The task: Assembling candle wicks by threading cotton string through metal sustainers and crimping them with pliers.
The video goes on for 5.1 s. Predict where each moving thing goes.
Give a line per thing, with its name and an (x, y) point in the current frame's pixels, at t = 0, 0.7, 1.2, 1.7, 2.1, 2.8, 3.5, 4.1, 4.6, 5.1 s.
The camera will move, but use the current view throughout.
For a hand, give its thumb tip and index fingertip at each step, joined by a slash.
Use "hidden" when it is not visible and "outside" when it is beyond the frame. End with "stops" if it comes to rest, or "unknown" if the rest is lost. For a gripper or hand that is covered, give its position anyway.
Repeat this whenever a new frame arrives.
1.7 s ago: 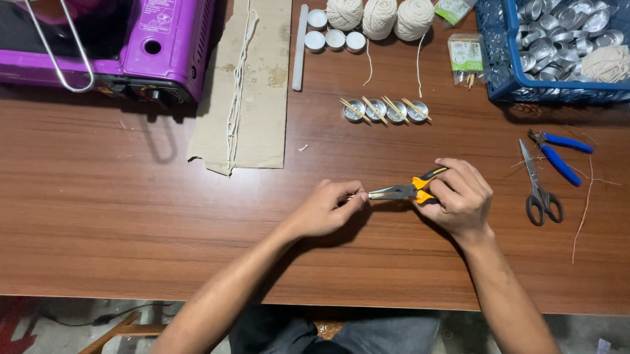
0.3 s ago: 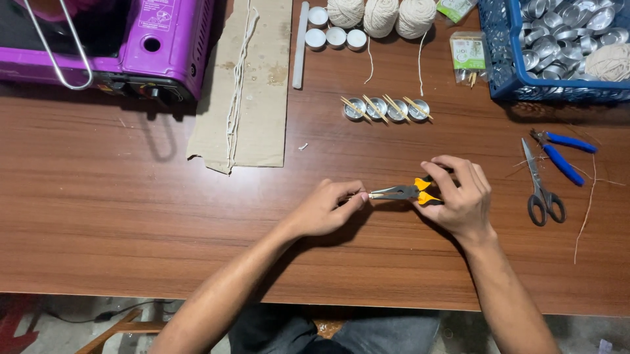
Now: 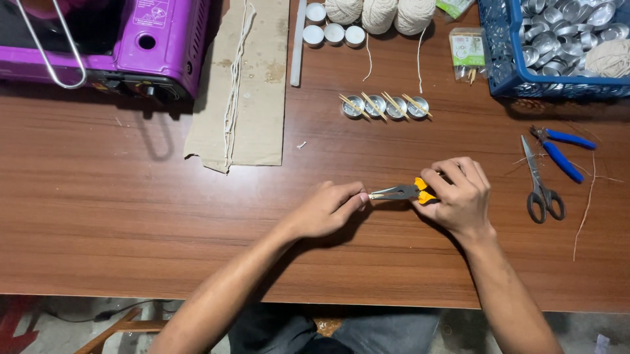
yellow and black needle-nose pliers: (415, 192) (417, 193) (410, 194) (432, 182) (406, 189) (395, 200) (395, 204) (395, 206) (428, 182) (428, 180)
right hand: (417, 186)/(425, 177) (422, 187)/(429, 183) (417, 183)/(418, 175) (416, 185)/(422, 174) (387, 198)/(383, 191) (373, 216)/(372, 200) (378, 208)/(375, 195) (378, 210)/(376, 201) (418, 183)/(437, 172) (426, 176)/(429, 161)

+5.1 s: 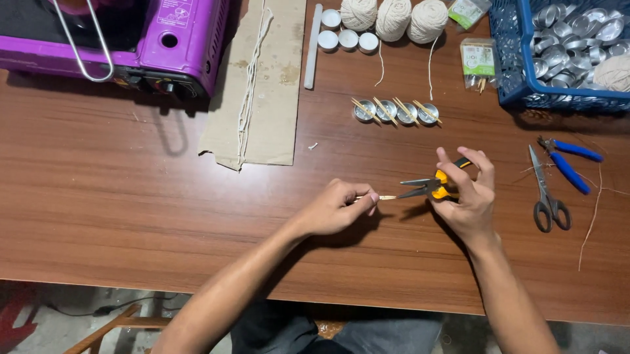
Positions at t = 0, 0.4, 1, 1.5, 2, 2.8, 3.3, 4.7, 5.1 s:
yellow and black needle-nose pliers: (436, 185) (430, 188) (422, 192) (423, 192) (423, 193) (429, 194) (423, 200) (420, 195) (449, 170)
pair of toothpicks with wick: (376, 198) (375, 197) (375, 200) (376, 201) (375, 199) (390, 206) (391, 209) (390, 204) (373, 189)
left hand: (374, 198)/(373, 215) (373, 198)/(372, 213) (375, 199)/(374, 215) (375, 199)/(374, 217) (373, 197)/(371, 215) (377, 208)/(382, 209) (382, 213)/(382, 216) (373, 210)/(375, 207) (355, 197)/(361, 196)
right hand: (434, 180)/(439, 166) (429, 182)/(429, 170) (425, 186)/(424, 174) (427, 185)/(426, 173) (426, 187)/(426, 174) (399, 209)/(410, 193) (394, 212)/(406, 195) (388, 207)/(401, 189) (440, 186)/(446, 163)

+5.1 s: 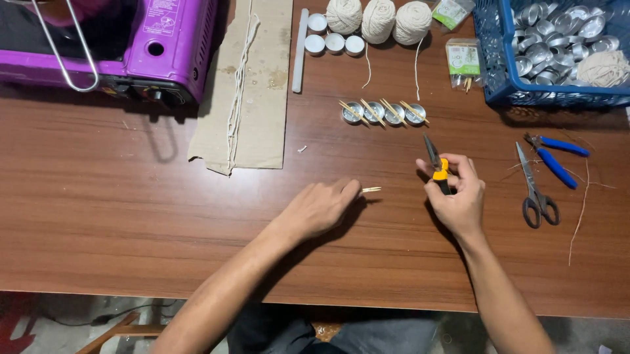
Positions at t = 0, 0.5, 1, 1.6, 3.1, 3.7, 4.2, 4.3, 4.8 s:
yellow and black needle-nose pliers: (439, 170) (453, 163) (446, 168) (418, 191) (415, 195) stops
right hand: (431, 185)/(435, 163) (442, 171)/(451, 168) (432, 174)/(435, 157) (418, 192)/(423, 193) (416, 198)/(427, 200) (419, 199)/(427, 201) (418, 198)/(424, 193) (419, 198)/(422, 193) (417, 198)/(429, 203)

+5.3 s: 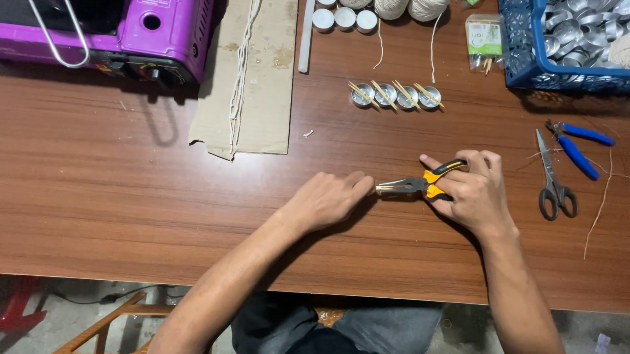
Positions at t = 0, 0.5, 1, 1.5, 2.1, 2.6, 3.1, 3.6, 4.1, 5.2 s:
yellow and black needle-nose pliers: (425, 184) (426, 185) (426, 185) (442, 177) (410, 183) (407, 186) (408, 186) (414, 183) (418, 180) (405, 173)
pair of toothpicks with wick: (377, 187) (377, 187) (376, 187) (376, 186) (378, 188) (378, 189) (380, 188) (381, 188) (382, 189) (369, 161)
left hand: (356, 194)/(366, 189) (355, 194)/(365, 189) (356, 192)/(367, 187) (368, 193)/(363, 195) (370, 190)/(367, 194) (372, 190)/(364, 196) (374, 191)/(366, 195) (372, 192)/(366, 195) (374, 196)/(367, 196) (362, 169)/(369, 173)
right hand: (427, 189)/(440, 190) (424, 190)/(440, 193) (427, 188)/(439, 190) (405, 195)/(435, 209) (388, 188)/(399, 193) (392, 189)/(400, 195) (392, 189)/(397, 195) (388, 189)/(389, 185) (390, 191)/(391, 188) (390, 189)/(386, 195)

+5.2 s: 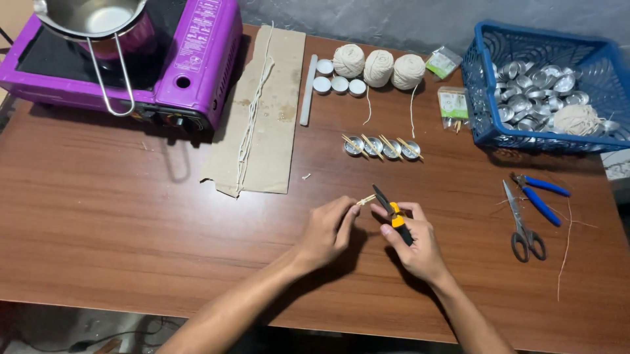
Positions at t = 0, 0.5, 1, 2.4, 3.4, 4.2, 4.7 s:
yellow and black needle-nose pliers: (394, 214) (387, 223) (388, 227) (396, 222) (407, 210) (466, 183) (466, 181)
pair of toothpicks with wick: (362, 202) (364, 203) (365, 205) (366, 206) (379, 231) (349, 203) (355, 207)
left hand: (356, 208)/(362, 213) (359, 213)/(360, 214) (360, 212)/(361, 217) (359, 212)/(361, 221) (373, 233)/(370, 240) (346, 208)/(340, 217) (353, 212)/(345, 218)
right hand: (381, 228)/(378, 234) (372, 238)/(382, 252) (378, 236)/(393, 239) (396, 246)/(379, 236) (383, 227)/(387, 219) (459, 195)/(471, 182) (534, 151)/(541, 145)

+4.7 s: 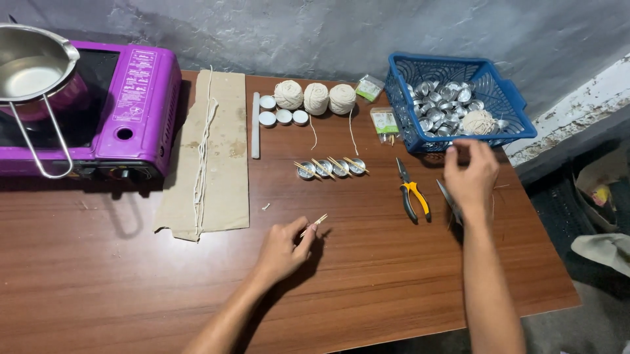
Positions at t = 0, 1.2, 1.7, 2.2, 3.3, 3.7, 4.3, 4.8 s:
pair of toothpicks with wick: (316, 224) (306, 218) (329, 233) (337, 204) (337, 206) (328, 203) (282, 171) (285, 169)
aluminium tealight cup: hidden (334, 207) (337, 207) (337, 207) (338, 207) (329, 204) (283, 173) (287, 170)
left hand: (315, 229)/(309, 237) (306, 220)/(301, 239) (320, 235)/(313, 245) (315, 222)/(314, 225) (292, 211)/(298, 217) (234, 187)/(244, 194) (227, 188)/(236, 192) (228, 188)/(237, 192)
right hand: (451, 150)/(454, 144) (346, 219)/(338, 211) (338, 231)/(334, 228) (353, 209)/(351, 204) (342, 221)/(347, 199) (332, 216)/(337, 197) (288, 182)/(292, 164) (293, 181)/(296, 162)

